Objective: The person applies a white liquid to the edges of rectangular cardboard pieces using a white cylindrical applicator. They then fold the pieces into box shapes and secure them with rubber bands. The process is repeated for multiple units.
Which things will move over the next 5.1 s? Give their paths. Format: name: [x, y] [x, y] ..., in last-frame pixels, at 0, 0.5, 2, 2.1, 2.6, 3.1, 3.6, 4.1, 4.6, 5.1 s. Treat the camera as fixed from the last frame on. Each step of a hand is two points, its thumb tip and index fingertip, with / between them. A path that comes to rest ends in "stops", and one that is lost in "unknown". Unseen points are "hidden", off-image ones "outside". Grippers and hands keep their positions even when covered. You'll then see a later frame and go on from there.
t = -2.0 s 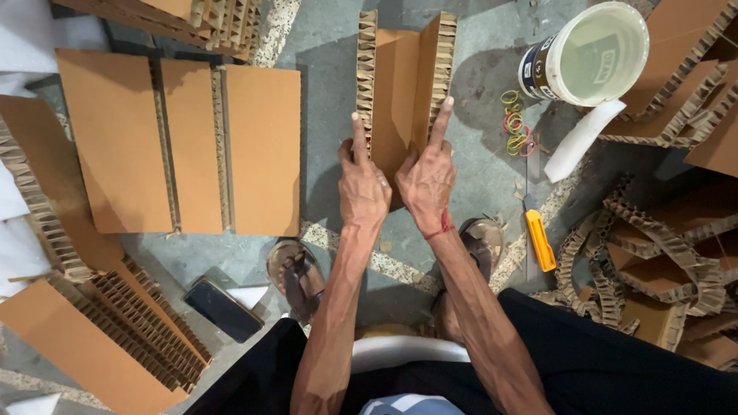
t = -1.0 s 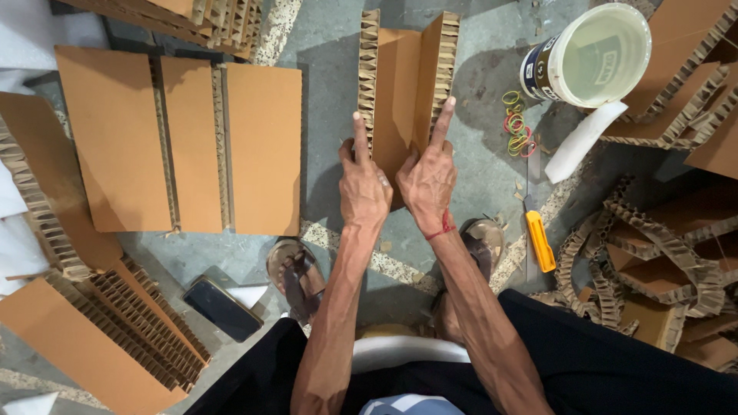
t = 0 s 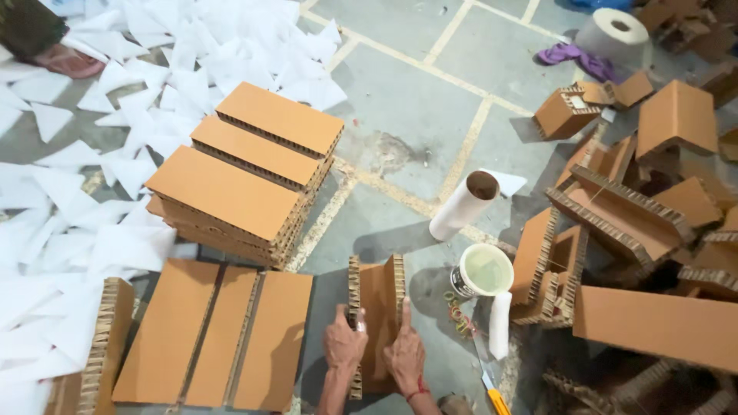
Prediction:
folded U-shaped honeycomb cardboard piece: [376, 325] [392, 233] [398, 167] stops
left hand: [364, 310]/[349, 304] [371, 223]/[354, 209] [380, 163]/[350, 127] stops
right hand: [391, 336]/[411, 297] [407, 220]/[439, 199] [417, 157]/[451, 118] [417, 156]/[451, 118] [414, 156]/[451, 118] [412, 156]/[450, 120] stops

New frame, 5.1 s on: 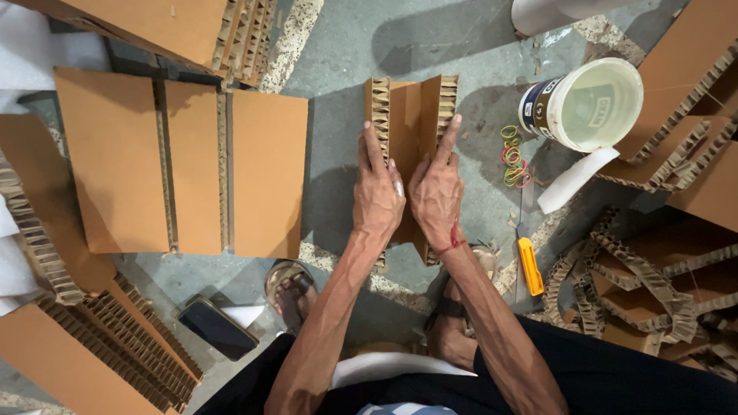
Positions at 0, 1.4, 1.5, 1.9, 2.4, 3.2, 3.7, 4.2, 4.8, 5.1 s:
folded U-shaped honeycomb cardboard piece: [408, 167] [410, 171] [410, 174] [410, 173] [407, 175] [390, 185] [380, 191] [391, 191] [420, 195] [422, 192]
yellow rubber band: hidden hidden hidden hidden hidden [485, 163] [466, 176] [483, 223] [468, 170] [460, 168]
left hand: [394, 164]/[363, 124] [451, 178]/[361, 121] [452, 177]/[362, 121] [450, 175]/[365, 123] [456, 159]/[364, 123] [424, 222]/[474, 174] [417, 218]/[461, 174] [415, 224]/[429, 208] [438, 237]/[426, 221] [449, 262]/[421, 220]
right hand: [420, 156]/[467, 121] [481, 141]/[449, 130] [485, 144]/[471, 135] [503, 140]/[507, 132] [494, 145]/[496, 138] [482, 165]/[475, 167] [464, 189]/[459, 190] [603, 227]/[613, 215] [539, 131]/[502, 79] [527, 107]/[499, 82]

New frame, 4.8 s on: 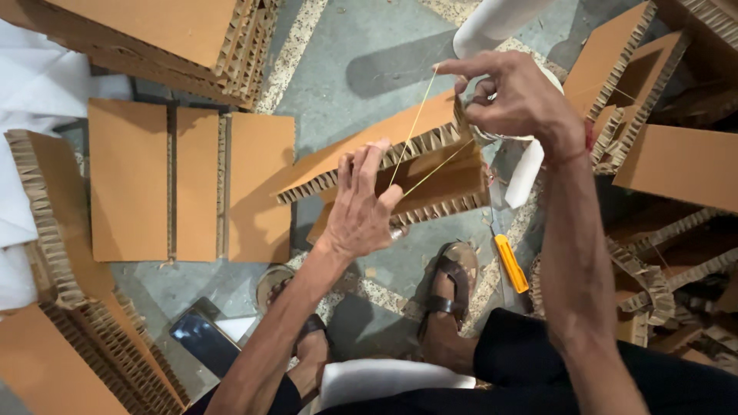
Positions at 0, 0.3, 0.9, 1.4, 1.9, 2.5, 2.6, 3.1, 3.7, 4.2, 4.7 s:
folded U-shaped honeycomb cardboard piece: [390, 168] [390, 163] [386, 129] [380, 126] [376, 124] [381, 126] [384, 127] [384, 131] [391, 125] [396, 126] [398, 119]
yellow rubber band: [427, 144] [422, 147] [409, 139] [399, 142] [398, 140] [400, 175] [386, 172] [375, 177] [380, 158] [376, 174] [372, 163]
left hand: [411, 209]/[395, 186] [421, 224]/[391, 187] [399, 179]/[364, 146] [399, 171]/[360, 133] [399, 170]/[358, 137] [405, 181]/[369, 150] [404, 182]/[363, 151] [401, 190]/[357, 160] [412, 197]/[360, 150] [335, 140]/[327, 130] [330, 148]/[339, 122]
right hand: [479, 108]/[443, 70] [471, 96]/[448, 83] [481, 135]/[466, 98] [431, 182]/[466, 93] [411, 181]/[502, 105] [438, 195]/[543, 90] [458, 178]/[537, 95] [429, 139]/[428, 127] [404, 150]/[406, 139] [419, 144]/[418, 138] [410, 141]/[409, 133]

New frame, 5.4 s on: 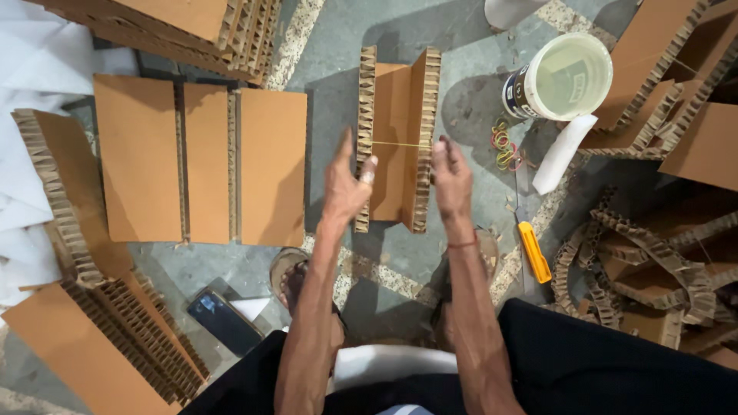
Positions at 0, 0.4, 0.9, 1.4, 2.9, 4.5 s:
left hand: [371, 159]/[348, 127] [374, 159]/[352, 126] [372, 159]/[361, 118] [374, 160]/[361, 119] [370, 162]/[358, 121] [429, 231]/[419, 171]
right hand: [436, 148]/[439, 138] [410, 155]/[439, 114] [406, 156]/[432, 115] [404, 156]/[433, 116] [396, 158]/[431, 118] outside

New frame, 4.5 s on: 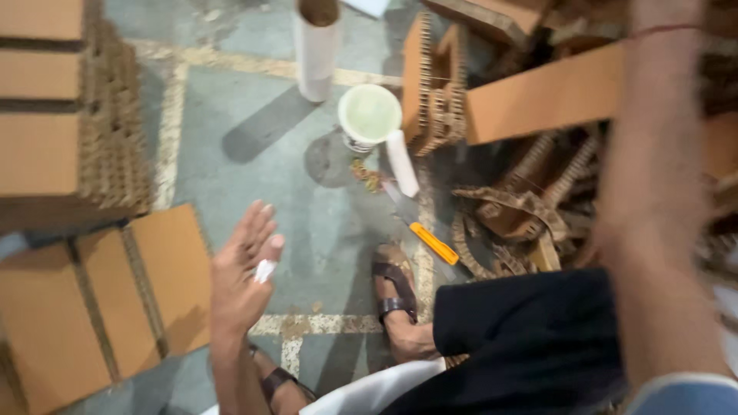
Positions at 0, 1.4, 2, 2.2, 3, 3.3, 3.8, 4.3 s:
grooved three-panel cardboard sheet: [115, 302] [201, 249] [252, 204] [253, 206] [254, 186] [263, 179] [265, 173] [262, 168]
white foam applicator: [400, 163] [400, 163] [396, 156] [401, 157] [367, 91] [400, 95] [389, 139] [300, 199]
left hand: [277, 242]/[256, 207] [221, 268]/[211, 281] [237, 254]/[192, 266] [242, 252]/[193, 267] [209, 233]/[214, 235] [214, 222]/[221, 224] [220, 212]/[229, 218] [218, 208]/[226, 212]
right hand: outside [261, 240]/[271, 232] [416, 168]/[384, 168] [419, 162]/[402, 164] [362, 98]/[372, 88] [405, 92]/[409, 96] [396, 132]/[394, 138] [292, 212]/[300, 200]

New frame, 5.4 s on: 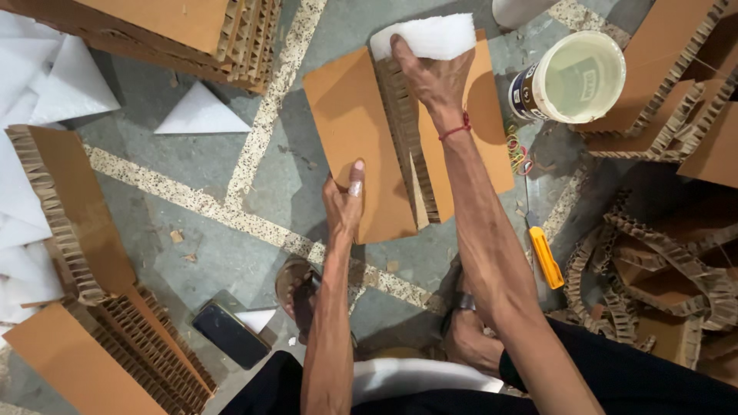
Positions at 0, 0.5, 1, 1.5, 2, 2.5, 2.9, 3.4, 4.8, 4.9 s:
grooved three-panel cardboard sheet: [420, 136] [426, 135] [428, 145] [436, 148] [432, 147] [433, 158] [420, 126] [414, 122] stops
white foam applicator: [423, 37] [464, 188] [460, 29] [496, 42] [476, 162] [478, 77] [477, 213] [453, 143] [471, 204] [473, 219]
left hand: [359, 164]/[360, 165] [363, 165]/[365, 161] [365, 171]/[366, 167] [367, 173]/[363, 165] [366, 182]/[360, 172] [367, 184]/[364, 174] [354, 163]/[356, 157] [350, 159]/[352, 154] [349, 150]/[354, 150] [346, 149]/[349, 145]
right hand: [394, 37]/[407, 39] [444, 204]/[452, 188] [425, 40]/[427, 41] [448, 36]/[448, 37] [442, 171]/[452, 153] [436, 89]/[443, 83] [448, 222]/[459, 175] [417, 141]/[425, 130] [437, 200]/[448, 183] [439, 220]/[450, 191]

